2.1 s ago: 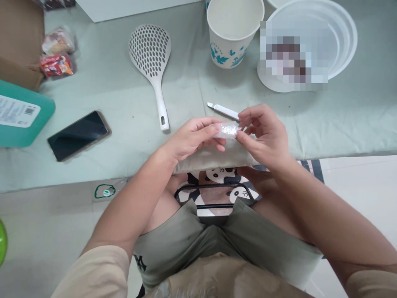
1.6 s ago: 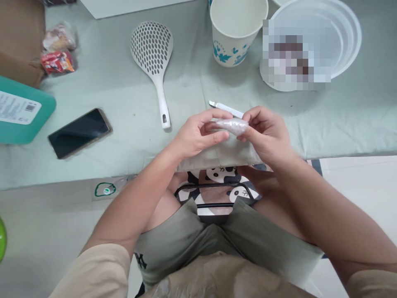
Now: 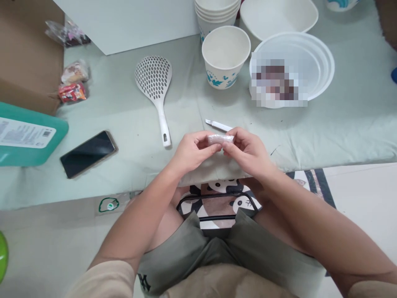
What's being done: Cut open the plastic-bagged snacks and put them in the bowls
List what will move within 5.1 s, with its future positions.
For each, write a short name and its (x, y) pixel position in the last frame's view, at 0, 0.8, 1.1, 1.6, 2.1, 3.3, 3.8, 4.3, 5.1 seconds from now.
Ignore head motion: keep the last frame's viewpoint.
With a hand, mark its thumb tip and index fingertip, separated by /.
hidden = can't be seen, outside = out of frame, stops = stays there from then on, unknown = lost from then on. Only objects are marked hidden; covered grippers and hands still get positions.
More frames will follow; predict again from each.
small folded clear plastic wrap: (220, 139) (213, 120) (205, 98) (217, 58) hidden hidden hidden hidden hidden
white slotted spoon: (156, 94) (156, 94) (156, 94) (156, 94) (160, 96) (69, 62) (80, 45) (88, 33) (80, 49)
wrapped dark snack with pink label: (73, 35) (73, 35) (73, 35) (73, 35) (73, 35) (73, 35) (73, 35) (73, 35) (68, 53)
left hand: (227, 146)/(223, 143) (227, 129)/(217, 132) (210, 102)/(203, 112) (171, 96)/(176, 106) (126, 106)/(142, 101) (42, 125)/(74, 111) (66, 120)/(84, 106) (61, 119)/(80, 104) (43, 124)/(62, 107)
right hand: (218, 143)/(224, 145) (222, 105)/(222, 128) (207, 90)/(214, 107) (227, 62)/(227, 64) (160, 151)/(161, 141) (69, 97)/(67, 107) unknown

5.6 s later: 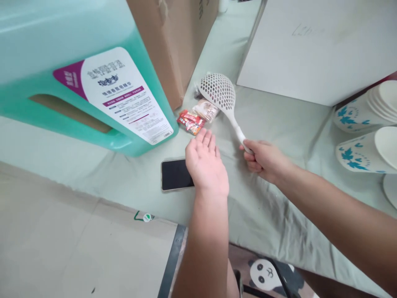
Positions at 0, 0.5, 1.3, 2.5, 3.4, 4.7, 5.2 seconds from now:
white slotted spoon: (226, 106) (251, 136) (285, 137) stops
white utility knife: (366, 218) (366, 218) (366, 218) (366, 218) (370, 214) (377, 216) (361, 222)
mint green nut packet: (247, 30) (247, 30) (247, 30) (354, 167) (364, 197) (369, 206) (355, 198)
clear plastic wrap sheet: hidden hidden (251, 109) (351, 166) (376, 202) (384, 212) (373, 207)
wrapped dark snack with pink label: (202, 91) (218, 118) (222, 118) stops
wrapped beige snack packet: (206, 110) (207, 119) (210, 135) stops
wrapped red snack packet: (190, 122) (186, 137) stops
left hand: (192, 139)/(205, 124) (197, 135)/(214, 139) (248, 138)/(245, 131) unknown
right hand: (243, 142)/(241, 148) (271, 190)/(269, 201) (297, 184)/(286, 184) (319, 176)/(328, 165) (372, 223)/(366, 221) (363, 231)/(365, 199) (349, 235)/(346, 204)

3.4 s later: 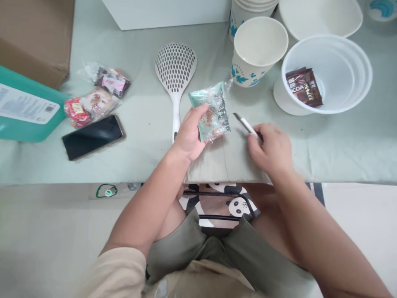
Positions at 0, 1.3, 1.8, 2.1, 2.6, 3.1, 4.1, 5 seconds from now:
white utility knife: (249, 128) (228, 126) (220, 135) (217, 144) (227, 141) (252, 121) (281, 116) (281, 116)
mint green nut packet: (210, 112) (223, 119) (214, 116) (204, 109) (185, 95) (218, 112) (236, 121) (212, 105)
clear plastic wrap sheet: (212, 112) (225, 119) (216, 118) (207, 111) (187, 94) (220, 110) (242, 110) (236, 100)
left hand: (205, 97)/(214, 99) (219, 101)/(228, 94) (208, 96)/(217, 89) (193, 88)/(202, 79) (164, 71)/(188, 64) (199, 90)/(224, 91) (220, 100)/(233, 106) (189, 81)/(217, 94)
right hand: (252, 136)/(250, 136) (226, 142)/(225, 115) (220, 150)/(216, 125) (217, 155)/(209, 131) (225, 151)/(223, 133) (238, 137)/(242, 124) (237, 156)/(225, 152) (261, 116)/(260, 126)

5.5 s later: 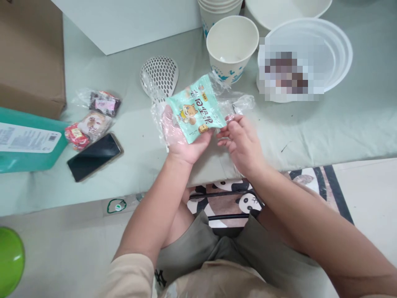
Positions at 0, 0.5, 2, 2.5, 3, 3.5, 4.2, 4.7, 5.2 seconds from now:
mint green nut packet: (195, 108) (224, 121) (223, 122) (224, 121) (221, 121) (222, 121) (237, 141) stops
clear plastic wrap sheet: (211, 103) (217, 144) (224, 142) (226, 137) (223, 130) (223, 130) (246, 158) (243, 159) (234, 153)
left hand: (172, 98)/(191, 88) (160, 92)/(178, 91) (220, 134)/(219, 123) (205, 119)/(199, 119) (207, 132)/(216, 117) (197, 138)/(199, 140) (218, 130)/(214, 134) (221, 126)/(223, 128) unknown
right hand: (227, 117)/(229, 122) (238, 116)/(242, 109) (229, 131)/(231, 132) (246, 127)/(243, 119) (239, 135)/(229, 121) (248, 134)/(241, 136) (275, 147)/(278, 160) (258, 130)/(254, 121) (268, 120)/(268, 113)

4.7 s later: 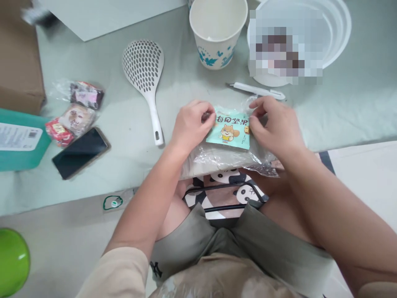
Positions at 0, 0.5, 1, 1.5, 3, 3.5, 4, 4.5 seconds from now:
mint green nut packet: (230, 129) (230, 129) (221, 125) (220, 127) (288, 45) stops
clear plastic wrap sheet: (234, 149) (225, 143) (223, 151) (223, 151) (232, 130) (216, 117) (207, 118) (204, 107)
right hand: (250, 118)/(245, 109) (260, 106)/(260, 99) (232, 128)/(230, 118) (223, 145)/(221, 115) (242, 119)/(237, 109) (232, 121)/(236, 99) (248, 99)/(249, 95) (235, 99)/(236, 95)

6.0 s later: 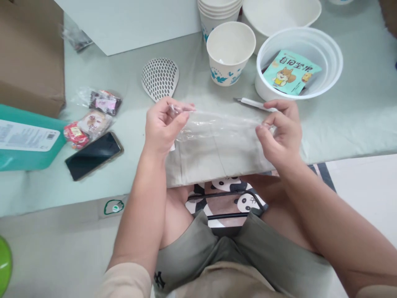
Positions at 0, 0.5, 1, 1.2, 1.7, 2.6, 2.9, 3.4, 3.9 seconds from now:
clear plastic wrap sheet: (220, 126) (217, 118) (222, 121) (225, 119) (227, 111) (220, 118) (207, 141) (220, 150) (205, 131)
left hand: (190, 113)/(179, 115) (184, 93)/(172, 101) (203, 120)/(196, 115) (204, 124)/(196, 114) (198, 110)/(191, 110) (194, 108)/(182, 106) (194, 116)/(184, 101) (207, 129)/(213, 105) (189, 103)/(176, 73)
right hand: (255, 124)/(263, 131) (248, 127)/(257, 123) (246, 123)/(251, 121) (251, 118)/(255, 118) (263, 109)/(264, 112) (248, 127)/(251, 126) (257, 118)/(253, 117) (213, 172)/(202, 165) (212, 175)/(206, 178)

